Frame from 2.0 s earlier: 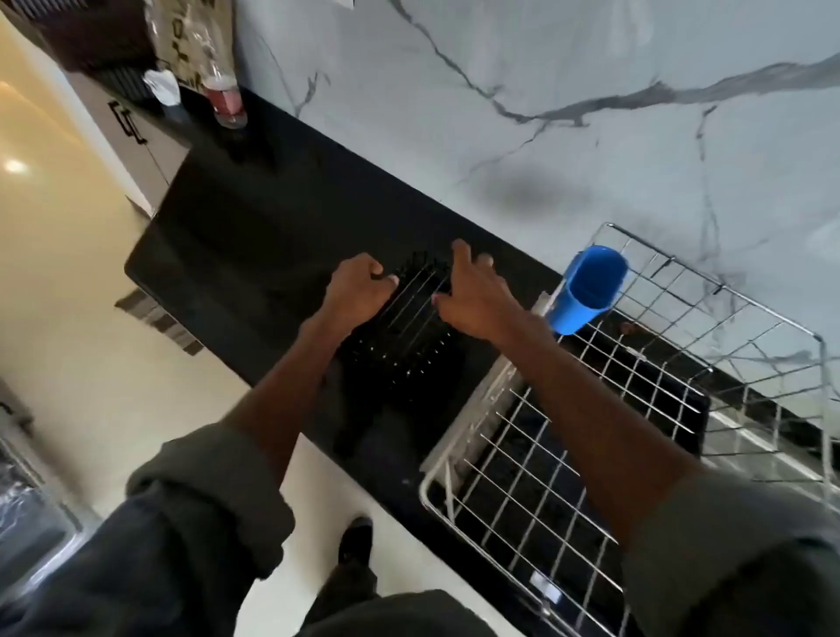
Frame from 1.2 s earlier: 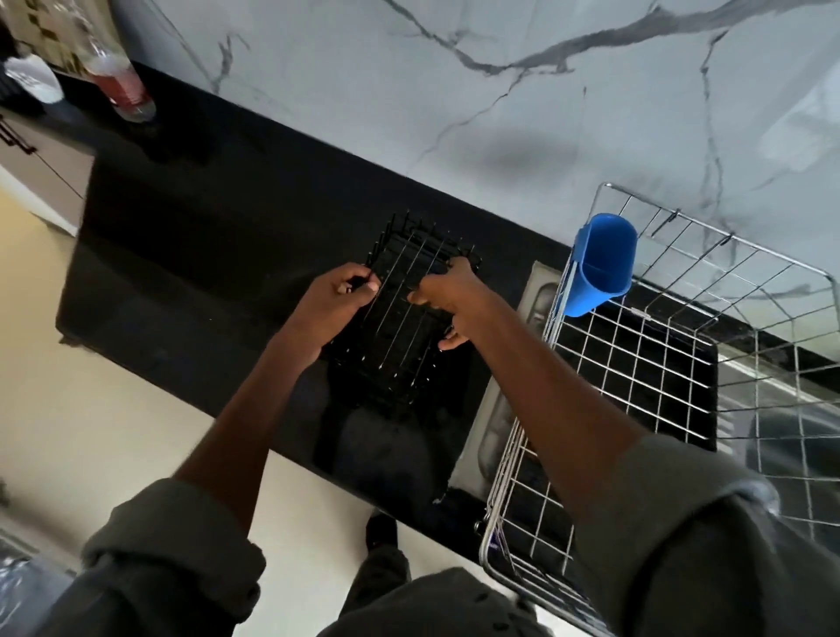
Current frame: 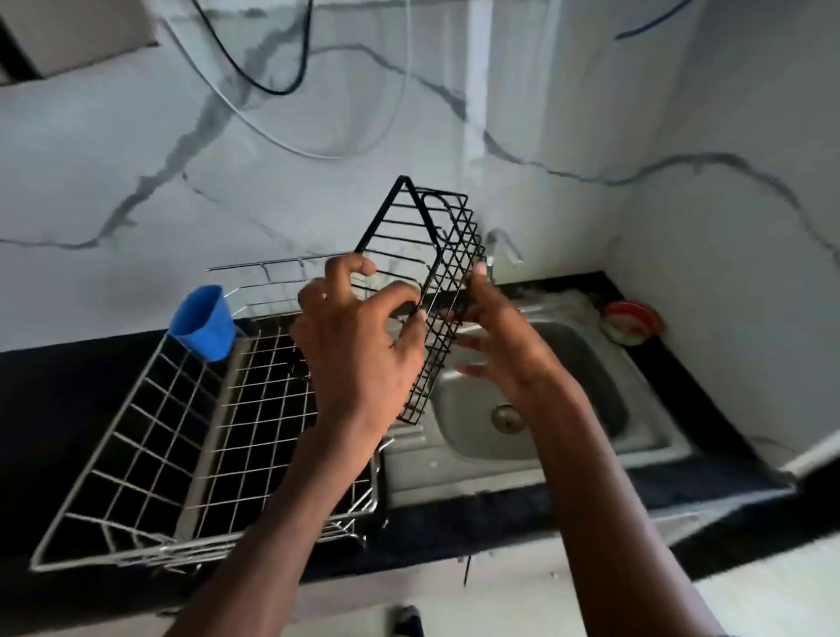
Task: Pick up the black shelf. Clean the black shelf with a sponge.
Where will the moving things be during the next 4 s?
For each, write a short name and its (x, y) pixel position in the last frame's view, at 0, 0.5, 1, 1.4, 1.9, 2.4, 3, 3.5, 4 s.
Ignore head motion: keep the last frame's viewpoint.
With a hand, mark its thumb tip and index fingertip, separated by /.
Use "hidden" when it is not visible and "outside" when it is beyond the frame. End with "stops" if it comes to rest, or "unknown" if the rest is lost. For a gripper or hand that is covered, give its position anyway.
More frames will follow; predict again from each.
black wire shelf basket: (420, 289) (502, 263) (549, 339) (577, 359) (566, 326) (561, 341) stops
left hand: (422, 317)/(415, 298) (511, 318)/(512, 306) (496, 277)/(526, 311) (531, 305)/(547, 320) (537, 291)/(559, 304) (538, 306)/(554, 319) stops
right hand: (473, 266)/(456, 280) (571, 259)/(527, 285) (577, 292)/(562, 310) (570, 328)/(571, 338) (637, 305)/(633, 304) (623, 315)/(628, 310) (615, 313)/(625, 309) (618, 314)/(630, 308) (625, 309)/(633, 310)

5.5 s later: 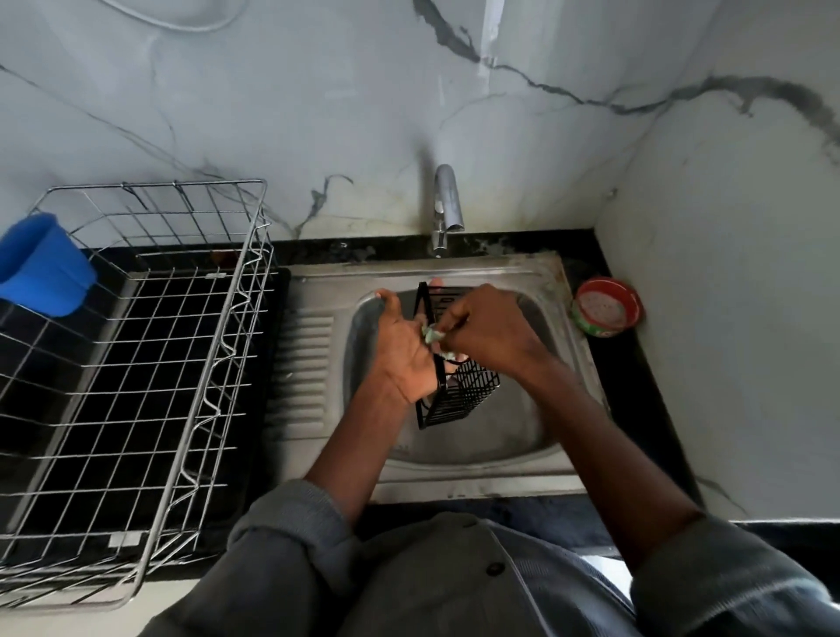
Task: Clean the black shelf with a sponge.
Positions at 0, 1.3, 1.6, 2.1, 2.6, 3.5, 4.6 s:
black wire shelf basket: (455, 361) (460, 349) (468, 346) (467, 358) (476, 348) (457, 356) (474, 354)
small green sponge: (433, 336) (472, 280) (480, 282) (482, 288) (484, 294) (469, 291) (481, 279)
left hand: (385, 285)/(447, 288) (404, 278)/(463, 288) (408, 284)/(463, 287) (408, 279)/(474, 290) (482, 291)/(488, 301) (465, 308)/(456, 291) (414, 267)/(477, 285)
right hand: (436, 345)/(433, 335) (484, 283)/(469, 274) (495, 287)/(479, 273) (451, 294)/(437, 288) (482, 302)/(478, 282) (490, 301)/(481, 288) (490, 287)/(480, 279)

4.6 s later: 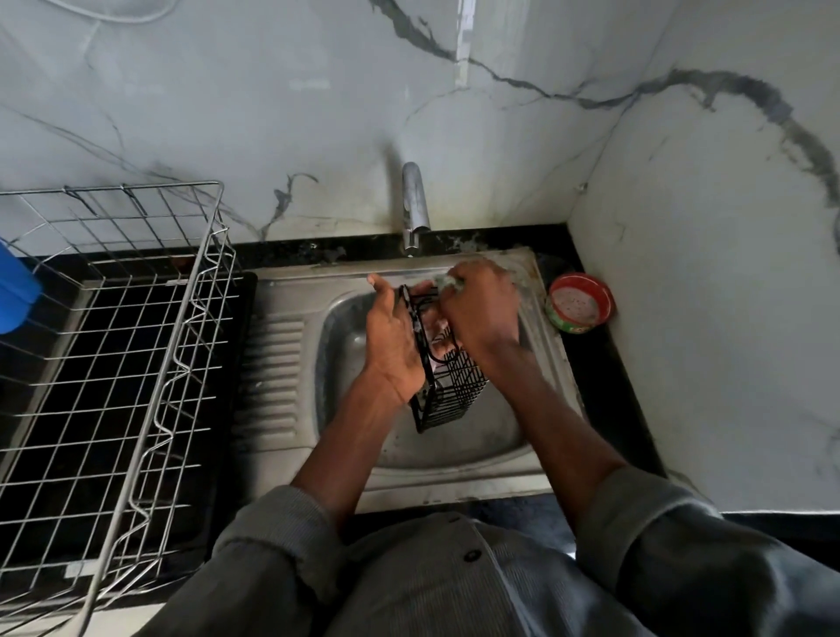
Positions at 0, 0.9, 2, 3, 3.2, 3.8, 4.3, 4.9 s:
black wire shelf basket: (444, 360) (453, 370) (431, 335) (440, 350) (445, 356) (430, 342) (425, 338) (409, 330)
small green sponge: (449, 282) (414, 307) (444, 296) (448, 270) (424, 282) (440, 282) (441, 276) (425, 272)
left hand: (378, 273)/(445, 289) (403, 293)/(449, 295) (375, 288)/(441, 289) (401, 287)/(458, 294) (401, 289)/(456, 293) (363, 285)/(435, 288) (366, 300)/(435, 291) (359, 287)/(422, 281)
right hand: (458, 291)/(448, 282) (420, 308)/(407, 299) (452, 302)/(437, 286) (455, 279)/(436, 266) (420, 287)/(405, 277) (442, 286)/(433, 268) (444, 285)/(441, 262) (436, 278)/(422, 264)

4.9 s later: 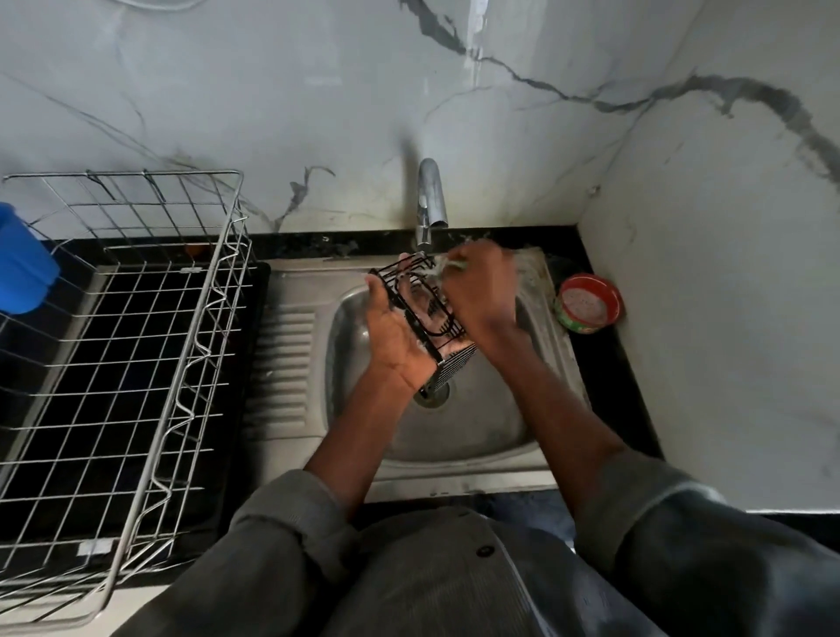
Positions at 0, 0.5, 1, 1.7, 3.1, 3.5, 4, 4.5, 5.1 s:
black wire shelf basket: (425, 322) (412, 332) (419, 335) (418, 353) (439, 360) (414, 335) (423, 337) (416, 344) (422, 352)
small green sponge: (444, 265) (441, 316) (455, 308) (408, 324) (411, 308) (465, 309) (471, 287) (453, 283) (447, 294)
left hand: (377, 278)/(441, 274) (355, 286)/(414, 286) (363, 290)/(411, 280) (367, 289)/(415, 290) (401, 287)/(449, 291) (338, 289)/(404, 282) (394, 285)/(432, 289) (379, 275)/(414, 275) (372, 276)/(427, 293)
right hand: (454, 271)/(441, 258) (452, 324)/(435, 311) (467, 308)/(457, 298) (408, 335)/(397, 322) (424, 304)/(403, 299) (463, 311)/(450, 294) (481, 295)/(462, 276) (446, 286)/(443, 271) (456, 298)/(451, 285)

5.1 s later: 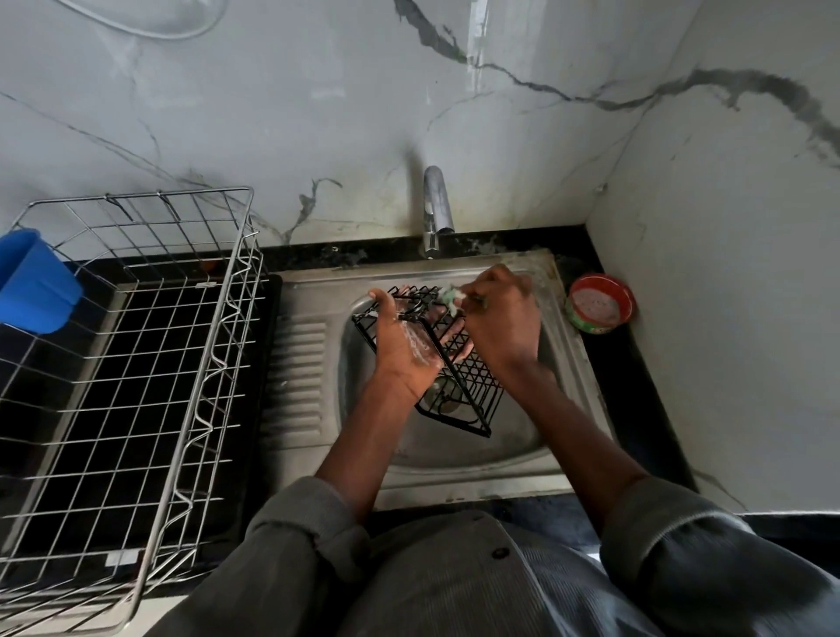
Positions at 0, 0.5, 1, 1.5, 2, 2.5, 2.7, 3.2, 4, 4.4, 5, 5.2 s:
black wire shelf basket: (433, 357) (439, 358) (429, 350) (430, 355) (422, 345) (425, 340) (427, 337) (419, 336) (438, 338) (443, 354) (459, 355) (437, 352)
small green sponge: (455, 299) (447, 300) (437, 307) (427, 314) (412, 313) (440, 289) (446, 293) (437, 314) (466, 290) (445, 315) (439, 276) (429, 318)
left hand: (381, 284)/(436, 298) (382, 284)/(438, 298) (379, 283)/(435, 295) (380, 291)/(441, 297) (379, 300)/(428, 300) (390, 294)/(423, 297) (387, 293)/(425, 294) (385, 286)/(431, 299) (394, 294)/(451, 307) (412, 299)/(448, 308) (418, 292)/(471, 303) (380, 285)/(440, 298)
right hand: (465, 303)/(459, 291) (449, 306)/(445, 287) (457, 310)/(438, 289) (443, 314)/(431, 295) (420, 318)/(411, 305) (454, 291)/(439, 276) (458, 297)/(444, 283) (445, 319)/(432, 303) (484, 283)/(466, 271) (458, 319)/(442, 309) (455, 279)/(437, 265) (443, 321)/(419, 314)

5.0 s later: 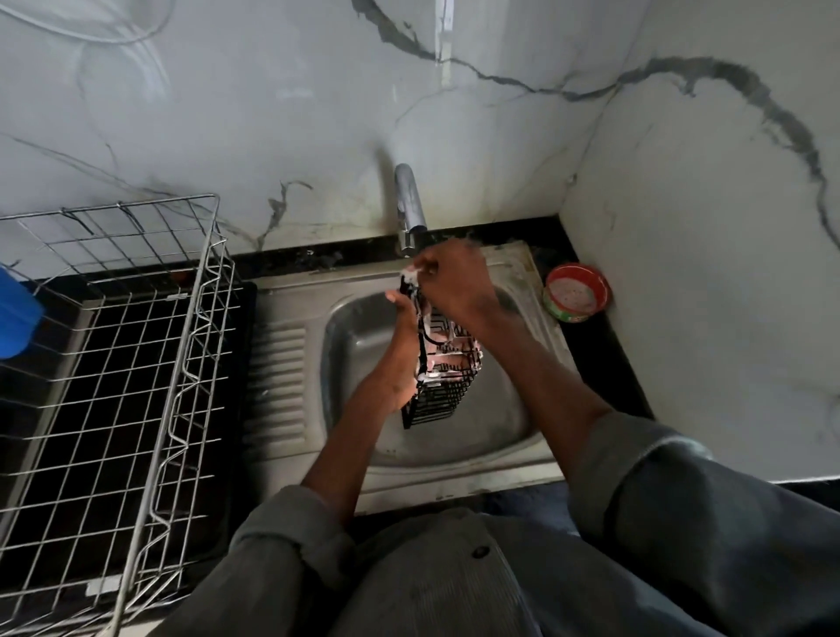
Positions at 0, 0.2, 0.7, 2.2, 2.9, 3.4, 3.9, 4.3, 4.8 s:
black wire shelf basket: (438, 352) (417, 350) (397, 337) (416, 332) (425, 328) (422, 309) (426, 303) (428, 314) (427, 321)
small green sponge: (413, 274) (406, 317) (406, 333) (457, 296) (489, 274) (486, 255) (401, 301) (382, 316) (391, 330)
left hand: (393, 292)/(448, 299) (355, 286)/(417, 296) (337, 274)/(392, 278) (344, 304)/(386, 287) (354, 298)/(399, 305) (345, 289)/(388, 278) (362, 285)/(378, 284) (363, 296)/(377, 302) (358, 303)/(381, 301)
right hand: (429, 277)/(411, 263) (420, 320)/(395, 314) (417, 330)/(393, 321) (477, 309)/(460, 282) (493, 278)/(485, 260) (494, 260)/(487, 242) (405, 302)/(397, 290) (390, 332)/(386, 319) (391, 344)/(386, 331)

